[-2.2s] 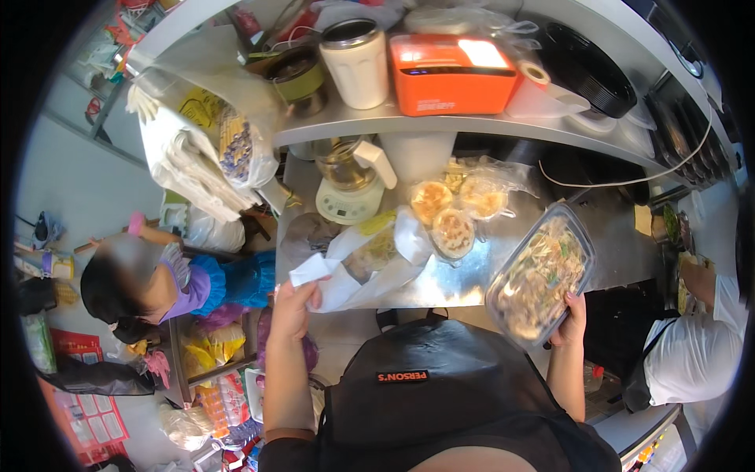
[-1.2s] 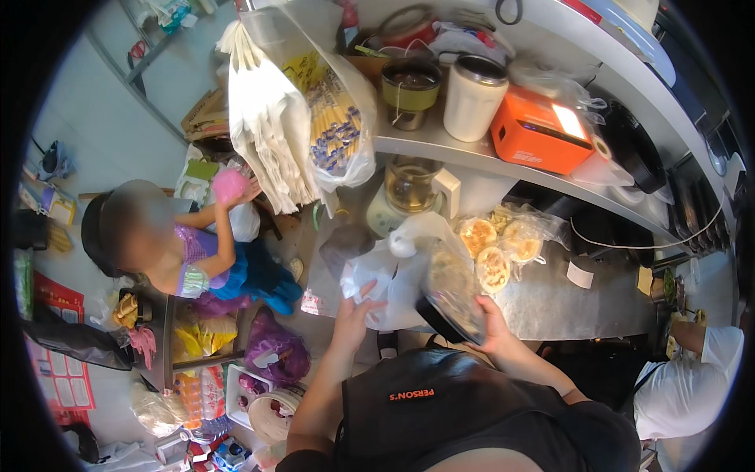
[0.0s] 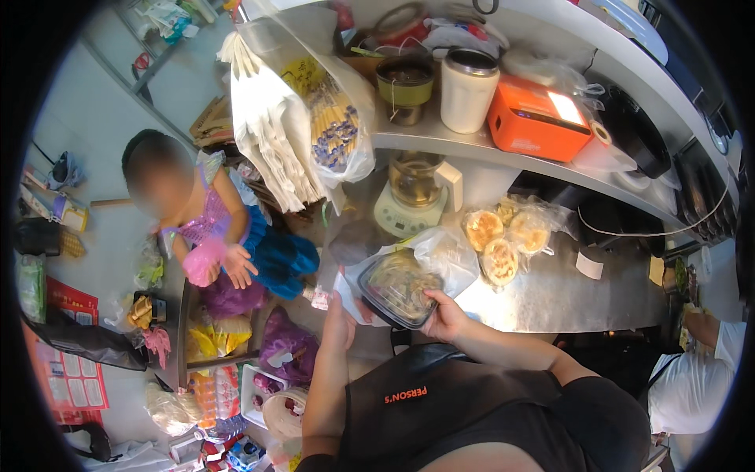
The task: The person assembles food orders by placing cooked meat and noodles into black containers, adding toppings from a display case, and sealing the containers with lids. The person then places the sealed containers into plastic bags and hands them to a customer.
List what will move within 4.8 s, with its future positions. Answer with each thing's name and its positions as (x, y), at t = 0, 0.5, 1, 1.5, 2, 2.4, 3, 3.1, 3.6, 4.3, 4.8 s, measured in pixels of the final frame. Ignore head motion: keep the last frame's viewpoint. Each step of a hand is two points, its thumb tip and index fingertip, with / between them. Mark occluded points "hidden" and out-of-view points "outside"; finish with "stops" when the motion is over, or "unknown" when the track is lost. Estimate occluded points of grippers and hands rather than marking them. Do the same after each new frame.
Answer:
black food container with clear lid: (400, 288) (398, 285) (397, 281) (464, 259) (448, 256) stops
white plastic bag with yellow logo: (419, 267) (411, 267) (408, 275) (461, 268) (476, 261) (476, 261) (476, 261) (476, 261) (476, 261) (448, 269) (421, 271)
white paper receipt: (589, 265) (589, 265) (589, 265) (589, 265) (592, 266) (584, 294) (580, 261) (576, 263) (575, 267) (419, 300) (410, 305)
black stapler: hidden hidden hidden hidden hidden hidden (603, 246) (605, 253) (609, 302) (457, 260) (425, 279)
left hand: (336, 293)/(348, 275) (364, 297)/(373, 290) (376, 288)/(375, 277) (369, 252)/(377, 239) (399, 305)/(388, 266) (556, 302)/(555, 287) (534, 260)/(537, 250) (529, 263)/(532, 252) (531, 263)/(539, 252) (412, 295)/(422, 292) (419, 290)/(425, 289)
right hand: (425, 291)/(406, 289) (443, 262)/(456, 237) (443, 262)/(432, 256) (511, 219)/(498, 213) (564, 276)/(571, 267) (588, 294)/(575, 285) (599, 251)/(617, 243) (601, 262)/(614, 254) (608, 319)/(600, 309) (506, 235)/(486, 221) (454, 246)/(445, 240)

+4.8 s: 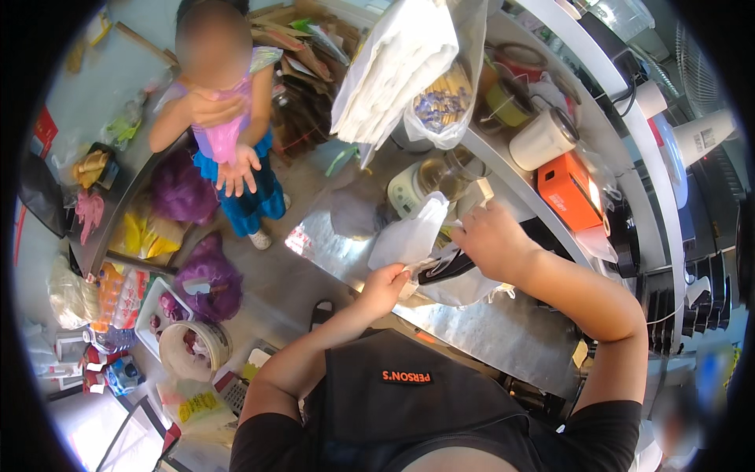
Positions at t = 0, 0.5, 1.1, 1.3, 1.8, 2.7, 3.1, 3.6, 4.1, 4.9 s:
white plastic bag with yellow logo: (427, 257) (438, 256) (438, 256) (438, 256) (438, 256) (449, 257) (465, 273) (439, 263) (458, 260) (448, 258)
white paper receipt: (407, 283) (419, 277) (435, 268) stops
black stapler: (446, 263) (477, 284) (501, 315) (501, 322) (511, 321) stops
wrapped disposable chopsticks: hidden hidden hidden hidden hidden (605, 152) (517, 268) (526, 268) stops
left hand: (409, 274)/(411, 276) (359, 248)/(359, 234) (447, 79)/(444, 78) (437, 77)/(432, 77) (448, 84)/(464, 82) (523, 118)/(515, 106) (467, 260)/(470, 254) (399, 214)/(417, 209) (400, 193)/(397, 192) (392, 216)/(390, 199)
right hand: (479, 248)/(473, 239) (520, 288)/(515, 259) (492, 330)/(511, 328) (493, 339)/(511, 334) (498, 323)/(513, 311) (513, 266)/(508, 262) (520, 272)/(528, 256) (516, 274)/(524, 256) (514, 280)/(522, 259) (530, 281)/(528, 262)

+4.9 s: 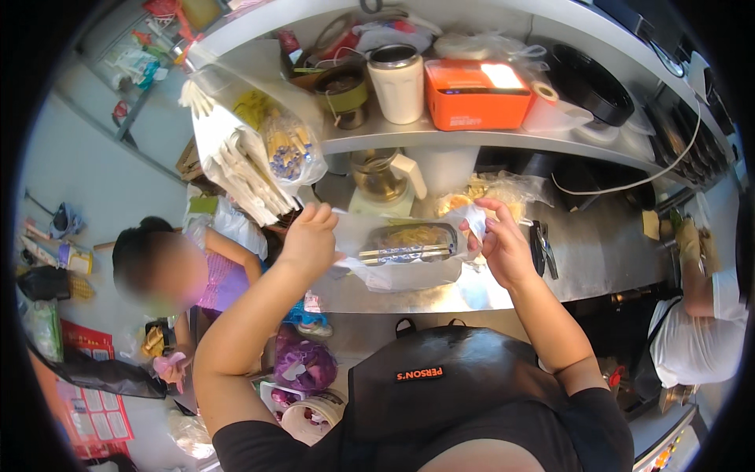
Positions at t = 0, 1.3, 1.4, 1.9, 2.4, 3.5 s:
white plastic bag with yellow logo: (405, 251) (418, 265) (413, 273) (408, 264) (414, 267) (420, 272)
left hand: (335, 253)/(325, 241) (380, 256)/(379, 251) (393, 258)/(399, 249) (357, 234)/(358, 226) (366, 246)/(365, 236) (361, 288)/(362, 287)
right hand: (489, 221)/(478, 202) (475, 238)/(472, 244) (467, 227)/(453, 227) (434, 266)/(432, 263) (444, 271)/(446, 275) (474, 265)/(465, 270)

